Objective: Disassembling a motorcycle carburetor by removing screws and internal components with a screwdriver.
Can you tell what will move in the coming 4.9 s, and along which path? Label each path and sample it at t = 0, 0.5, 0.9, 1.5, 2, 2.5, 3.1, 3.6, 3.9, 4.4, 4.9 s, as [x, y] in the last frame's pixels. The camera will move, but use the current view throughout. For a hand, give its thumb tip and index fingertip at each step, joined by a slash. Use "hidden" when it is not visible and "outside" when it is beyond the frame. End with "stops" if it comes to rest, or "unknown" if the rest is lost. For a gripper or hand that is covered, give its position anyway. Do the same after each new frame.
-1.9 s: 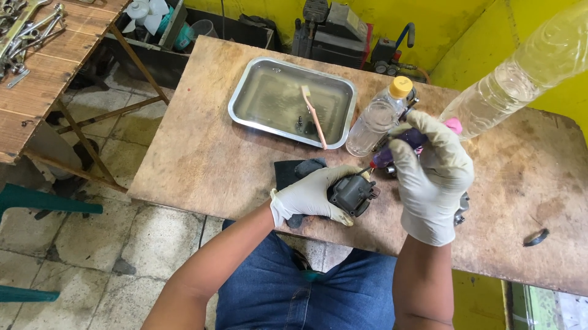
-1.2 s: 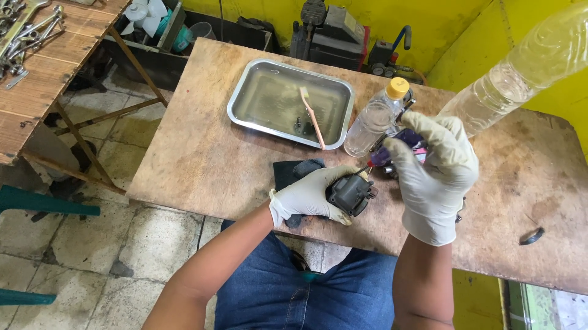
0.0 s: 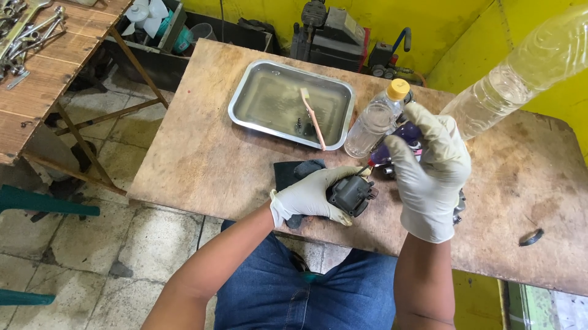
purple-handled screwdriver: [390, 151] [390, 152] [389, 152] [391, 154] [390, 153] [392, 153] [382, 151] [382, 152] [381, 152] [378, 151] [460, 184]
left hand: [351, 225]/[368, 172] [351, 226]/[369, 172] [350, 226]/[370, 175] [350, 226]/[370, 174] [352, 226]/[369, 174] [350, 226]/[364, 157] [367, 217]/[354, 160] [365, 219]/[356, 165] [366, 219]/[356, 166] [366, 218]/[356, 165] [368, 220]/[350, 150]
right hand: [387, 133]/[414, 108] [392, 144]/[396, 118] [389, 139]/[412, 118] [407, 145]/[423, 132] [394, 141]/[412, 126] [409, 145]/[407, 122] [390, 131]/[407, 123] [403, 148]/[406, 121] [388, 130]/[410, 106] [389, 132]/[404, 110] [349, 179]/[361, 178]

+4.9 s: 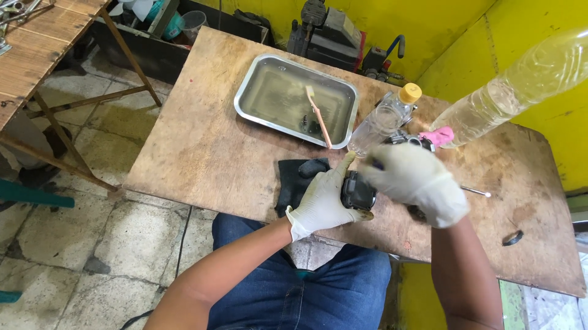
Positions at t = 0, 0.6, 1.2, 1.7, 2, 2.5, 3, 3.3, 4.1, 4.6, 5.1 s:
purple-handled screwdriver: [462, 188] [440, 174] [418, 162] [298, 105] [424, 156] [435, 177] [433, 178] [433, 179] [426, 170] [424, 171] [445, 165]
left hand: [370, 220]/[354, 152] [374, 220]/[354, 145] [367, 212]/[354, 173] [366, 217]/[354, 175] [365, 224]/[358, 161] [359, 221]/[369, 176] stops
right hand: [356, 180]/[366, 179] [353, 170]/[367, 170] [323, 151]/[332, 148] [281, 112]/[285, 103] [415, 119]/[407, 123] [471, 158]/[451, 165] [475, 161]/[458, 168] [470, 163]/[450, 169] [459, 162]/[464, 139] [437, 145]/[455, 139] [485, 147]/[490, 139]

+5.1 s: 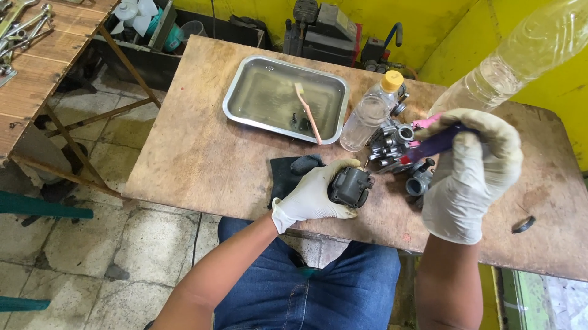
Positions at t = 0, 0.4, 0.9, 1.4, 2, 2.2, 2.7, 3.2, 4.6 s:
purple-handled screwdriver: [424, 149] [390, 183] [392, 182] [394, 181] [415, 178] [419, 176] [418, 174] [409, 166] [355, 138]
gray carburetor float bowl: [350, 186] [350, 186] [350, 184] [352, 184] [374, 175] [377, 174] [376, 168] [366, 158] [315, 137]
left hand: [354, 215]/[359, 168] [354, 217]/[358, 165] [358, 217]/[361, 162] [357, 220]/[360, 158] [357, 228]/[362, 155] [357, 227]/[359, 151] [355, 206]/[353, 150] [346, 180]/[350, 153] [292, 124]/[345, 139]
right hand: [463, 128]/[468, 119] [371, 189]/[371, 176] [371, 179]/[372, 172] [371, 178]/[373, 170] [388, 172]/[395, 162] [393, 171]/[400, 162] [391, 169]/[399, 159] [378, 160]/[387, 152] [339, 140]/[338, 137]

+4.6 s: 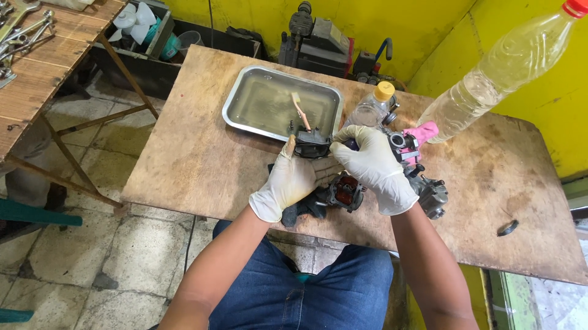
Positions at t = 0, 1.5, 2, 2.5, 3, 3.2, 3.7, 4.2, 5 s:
purple-handled screwdriver: [350, 144] [347, 145] [357, 113] hidden hidden hidden [330, 132] [336, 132] [385, 190]
gray carburetor float bowl: [311, 143] [299, 138] [292, 136] [299, 141] [302, 145] [302, 142] [301, 145] [299, 146] [310, 141]
thin black rubber gasket: hidden [323, 151] [325, 114] [288, 88] [279, 108] stops
left hand: [290, 130]/[339, 146] [276, 133]/[322, 136] [268, 131]/[318, 131] [282, 135]/[329, 136] [286, 132]/[326, 138] [286, 135]/[327, 139] [286, 135]/[330, 140] [283, 141]/[329, 139] [277, 143]/[321, 140]
right hand: [334, 146]/[333, 144] [328, 141]/[334, 141] [333, 111]/[339, 114] [304, 84]/[307, 91] [284, 102]/[290, 105] [287, 109]/[292, 115] [290, 140]/[300, 142] [309, 134]/[309, 138] [317, 166]/[314, 135]

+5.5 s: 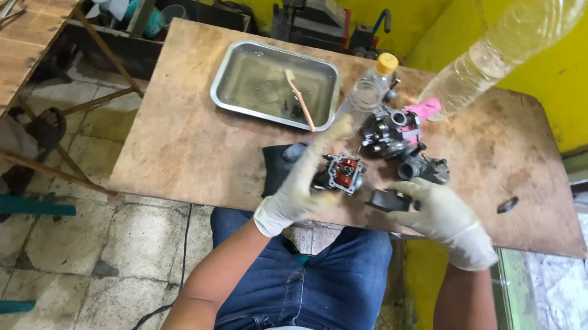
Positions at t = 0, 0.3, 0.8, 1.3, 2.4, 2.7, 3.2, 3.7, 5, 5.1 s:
purple-handled screwdriver: [413, 204] [417, 205] [440, 204] [426, 209] [481, 215] [538, 214] [534, 205] [545, 229] [520, 241] [505, 238]
gray carburetor float bowl: [388, 200] [380, 200] [382, 200] [381, 203] [393, 203] [395, 202] [393, 204] [401, 211] [403, 225] [404, 226]
left hand: [346, 190]/[348, 126] [378, 227]/[390, 169] [366, 216]/[377, 170] [358, 216]/[381, 168] [375, 204]/[375, 193] [366, 193]/[380, 184] [372, 201]/[370, 204] [401, 233]/[386, 204] [389, 237]/[395, 202] [397, 234]/[396, 201]
right hand: [390, 218]/[387, 187] [382, 216]/[384, 185] [404, 207]/[401, 190] [388, 215]/[392, 195] [421, 212]/[422, 207] outside/[549, 232] [491, 171]/[485, 206] [517, 225]/[508, 248] [519, 256]/[494, 266] [509, 251]/[496, 264]

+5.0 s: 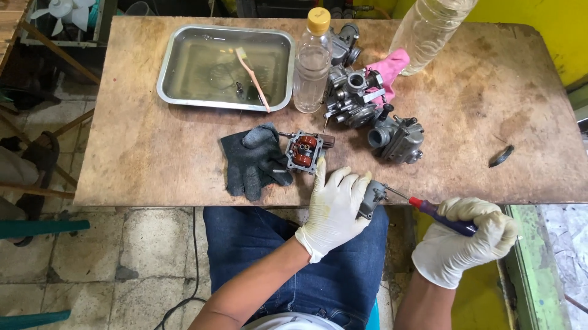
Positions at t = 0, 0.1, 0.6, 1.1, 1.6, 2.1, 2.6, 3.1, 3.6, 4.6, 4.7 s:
purple-handled screwdriver: [434, 212] [431, 208] [384, 177] [373, 174] [373, 174] [373, 174] [373, 174] [373, 174] [373, 174] [373, 174] [378, 178]
gray carburetor float bowl: [371, 198] [371, 199] [375, 196] [383, 188] [383, 187] [385, 178] [387, 171] [406, 162] [330, 220] [297, 227] [291, 224]
left hand: [367, 211]/[368, 174] [374, 207]/[368, 172] [382, 210]/[368, 175] [398, 197]/[377, 190] [396, 194]/[385, 187] [396, 193]/[377, 167] [394, 202]/[372, 147] [394, 208]/[362, 150] [251, 173]/[310, 145] [263, 186]/[298, 178] [257, 187]/[289, 178]
right hand: [495, 215]/[473, 228] [488, 210]/[478, 226] [402, 178]/[403, 182] [403, 192]/[404, 175] [382, 204]/[430, 169] [389, 191]/[409, 159] [376, 184]/[404, 143] [389, 186]/[426, 137] [323, 247]/[326, 189] [364, 213]/[373, 198] [382, 196]/[388, 185]

